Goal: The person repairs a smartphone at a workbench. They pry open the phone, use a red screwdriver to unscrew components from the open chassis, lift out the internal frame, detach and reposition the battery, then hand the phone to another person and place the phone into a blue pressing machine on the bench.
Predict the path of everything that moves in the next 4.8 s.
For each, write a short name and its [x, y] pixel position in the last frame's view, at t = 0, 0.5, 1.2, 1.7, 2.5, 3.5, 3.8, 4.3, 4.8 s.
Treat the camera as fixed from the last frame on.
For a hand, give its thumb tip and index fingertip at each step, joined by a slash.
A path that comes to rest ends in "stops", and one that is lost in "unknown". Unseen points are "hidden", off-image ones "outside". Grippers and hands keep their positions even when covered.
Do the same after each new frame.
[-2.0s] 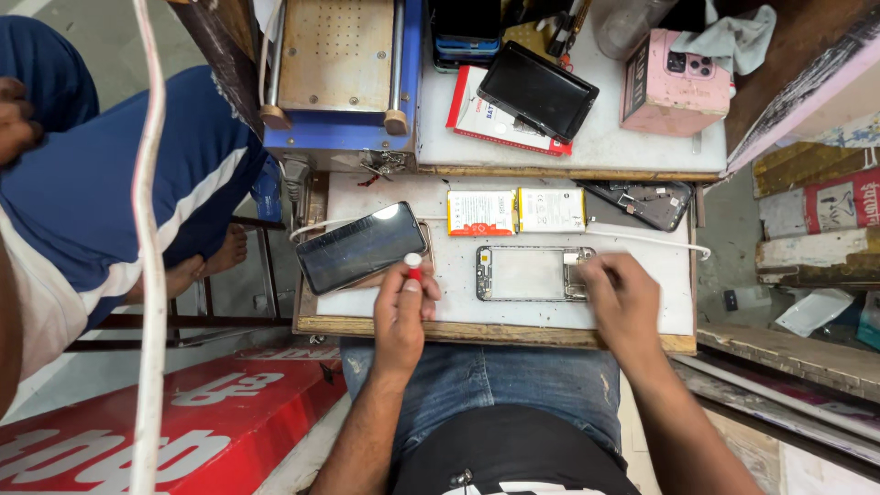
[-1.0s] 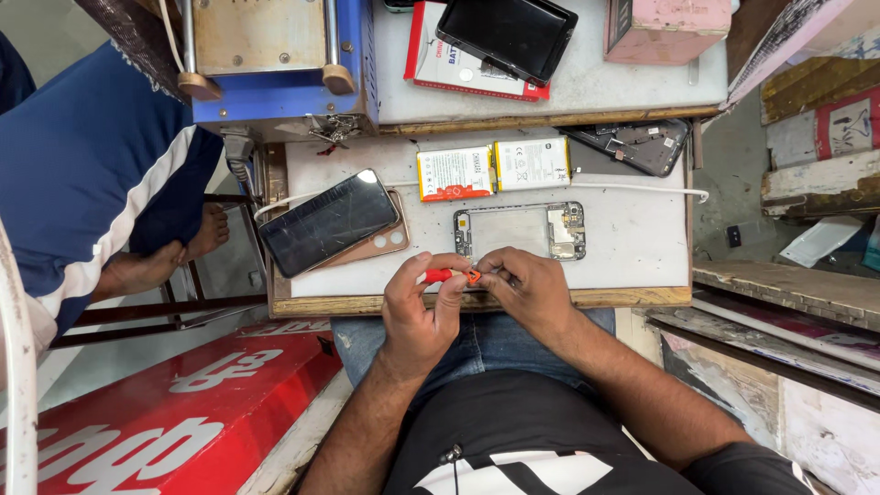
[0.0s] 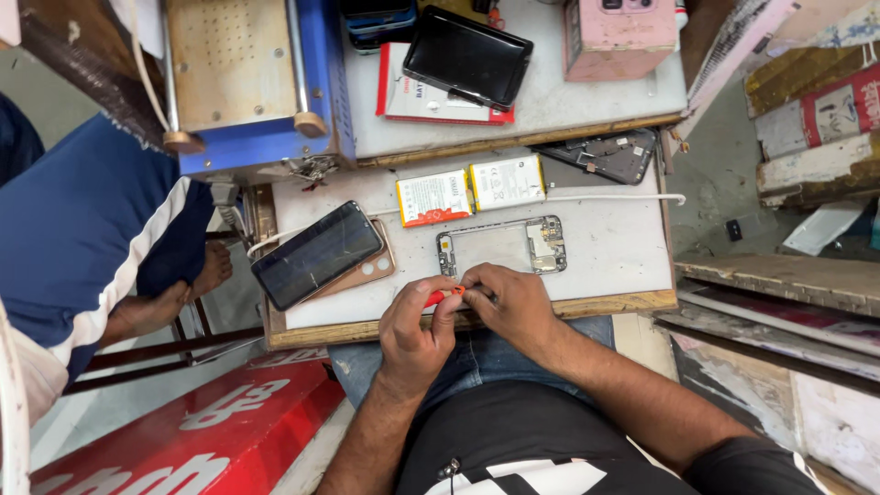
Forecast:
red screwdriver: [439, 296] [389, 291] [378, 283] [380, 282] stops
left hand: [459, 291]/[425, 284] [403, 291]/[357, 286] [393, 280]/[346, 264] [396, 282]/[352, 270] [404, 283]/[361, 266] stops
right hand: [465, 292]/[468, 279] [533, 252]/[533, 240] [546, 234]/[551, 224] [732, 218]/[738, 242] [505, 312]/[494, 292] [450, 330]/[443, 282] [461, 326]/[458, 296] [453, 326]/[446, 285] [450, 325]/[444, 277]

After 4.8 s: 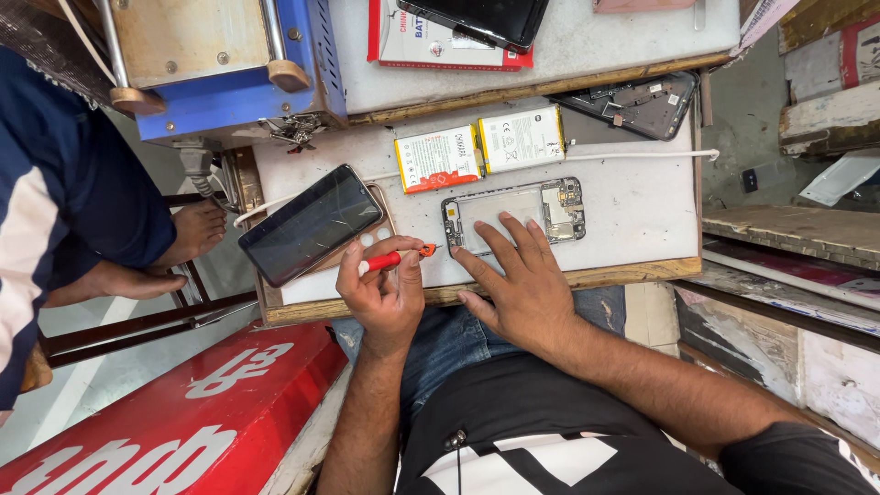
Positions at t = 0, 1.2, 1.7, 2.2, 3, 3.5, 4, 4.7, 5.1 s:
right hand: [462, 298]/[455, 248] [462, 306]/[456, 252] [462, 306]/[455, 251] [464, 308]/[455, 251] [466, 309]/[463, 250] [466, 322]/[457, 260] [458, 319]/[454, 253] [462, 324]/[455, 257] [463, 334]/[453, 265]

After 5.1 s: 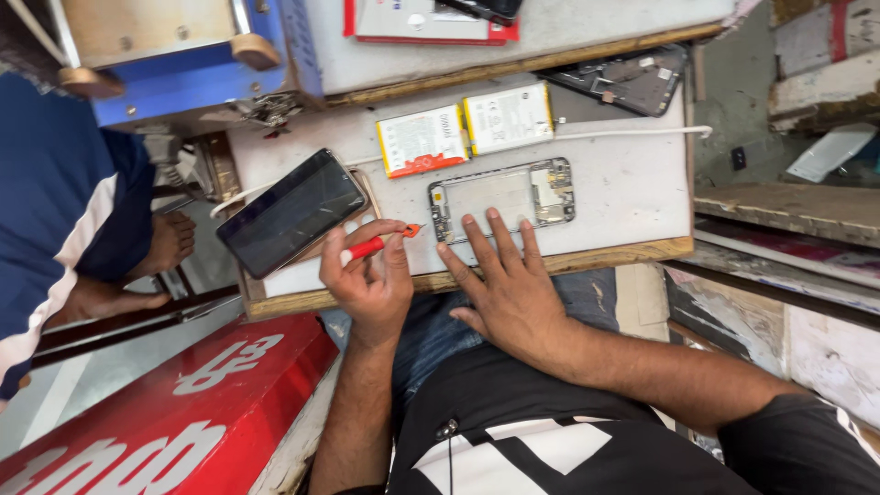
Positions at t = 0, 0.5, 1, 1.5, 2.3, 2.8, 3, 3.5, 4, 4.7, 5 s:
left hand: [397, 239]/[342, 228] [399, 239]/[345, 230] [399, 238]/[347, 230] [401, 234]/[350, 224] [400, 226]/[338, 211] [397, 225]/[334, 212] [400, 224]/[336, 208] [400, 223]/[337, 207] [399, 226]/[337, 210] [395, 230]/[330, 217] [396, 230]/[331, 215]
right hand: [455, 318]/[442, 248] [456, 318]/[441, 249] [454, 308]/[451, 237] [456, 307]/[450, 236] [465, 294]/[458, 235] [464, 294]/[459, 239] [464, 290]/[458, 237] [465, 291]/[460, 237] [465, 293]/[458, 239] [464, 296]/[456, 246] [462, 296]/[455, 246]

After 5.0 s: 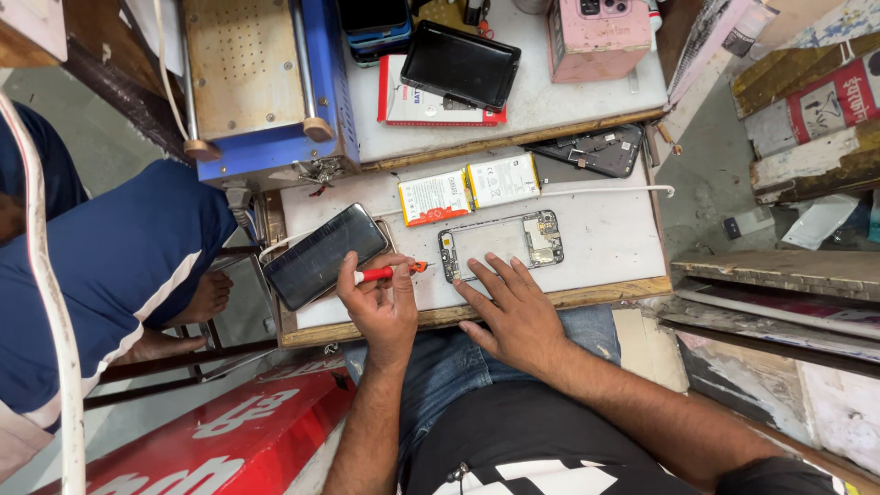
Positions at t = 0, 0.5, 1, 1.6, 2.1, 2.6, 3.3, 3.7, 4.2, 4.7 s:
red screwdriver: [386, 272] [389, 271] [384, 269] [387, 270] [435, 278] [435, 278] [433, 269] [436, 273] [441, 273] [443, 275]
left hand: [406, 261]/[353, 244] [408, 260]/[356, 243] [403, 259]/[350, 242] [406, 261]/[354, 244] [454, 272]/[405, 251] [454, 276]/[405, 251] [452, 272]/[404, 246] [455, 276]/[407, 250] [460, 275]/[415, 248] [460, 275]/[418, 251]
right hand: [464, 328]/[456, 280] [465, 327]/[459, 280] [465, 327]/[458, 279] [470, 325]/[461, 283] [482, 288]/[483, 260] [485, 280]/[484, 269] [482, 275]/[483, 265] [484, 277]/[484, 268] stops

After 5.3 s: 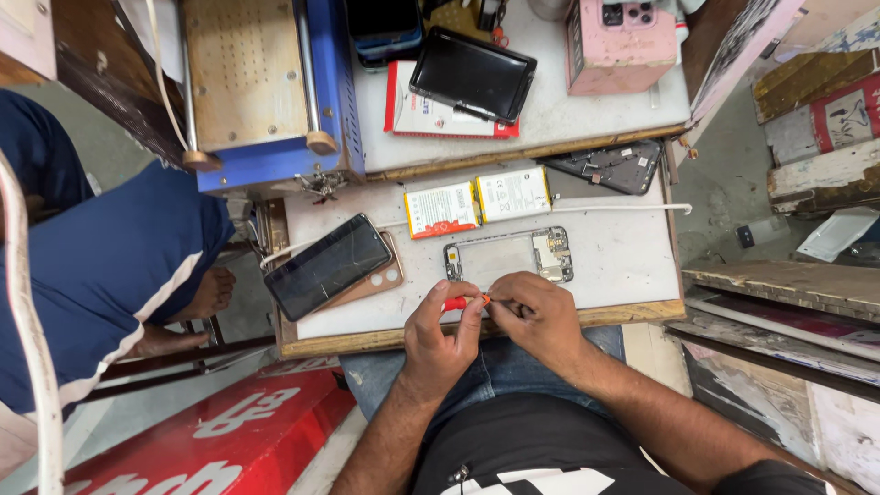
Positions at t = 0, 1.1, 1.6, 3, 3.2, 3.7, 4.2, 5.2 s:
red screwdriver: [462, 302] [382, 293] [404, 293] [401, 297] [401, 297] [399, 295] [415, 301] [259, 214]
left hand: [479, 300]/[442, 281] [396, 288]/[341, 282] [420, 289]/[371, 279] [416, 294]/[368, 282] [417, 293]/[370, 283] [415, 292]/[366, 279] [431, 299]/[386, 282] [273, 206]/[257, 196]
right hand: [495, 302]/[495, 293] [468, 318]/[457, 285] [465, 330]/[457, 289] [456, 351]/[451, 293] [455, 354]/[452, 295] [471, 361]/[457, 319] [481, 354]/[472, 343] [484, 333]/[471, 319]

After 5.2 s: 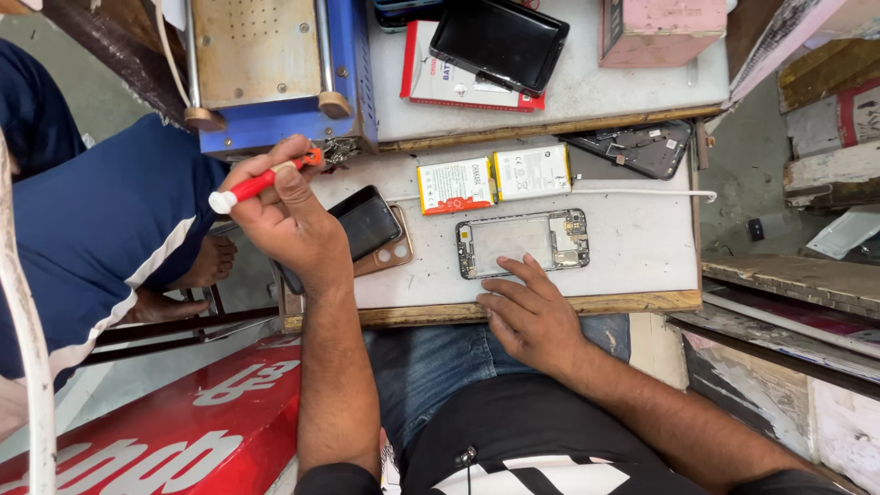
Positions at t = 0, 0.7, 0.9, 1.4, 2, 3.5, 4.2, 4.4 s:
red screwdriver: [267, 179] [291, 229] [432, 258] [458, 267] [517, 146] [576, 34] stops
white and red phone battery: [455, 186] [455, 186] [455, 186] [455, 186] [455, 186] [455, 186] [477, 190] [481, 198]
left hand: [283, 170]/[266, 159] [328, 220]/[320, 209] [442, 265]/[436, 248] [475, 273]/[459, 244] [500, 182]/[520, 138] [486, 282]/[477, 220] [462, 216]/[476, 163] [471, 221]/[479, 173]
right hand: [492, 313]/[481, 298] [506, 316]/[494, 304] [586, 264]/[577, 251] [594, 254]/[593, 231] [588, 254]/[586, 237] [606, 253]/[597, 227] [614, 251]/[606, 226] [615, 254]/[607, 226]

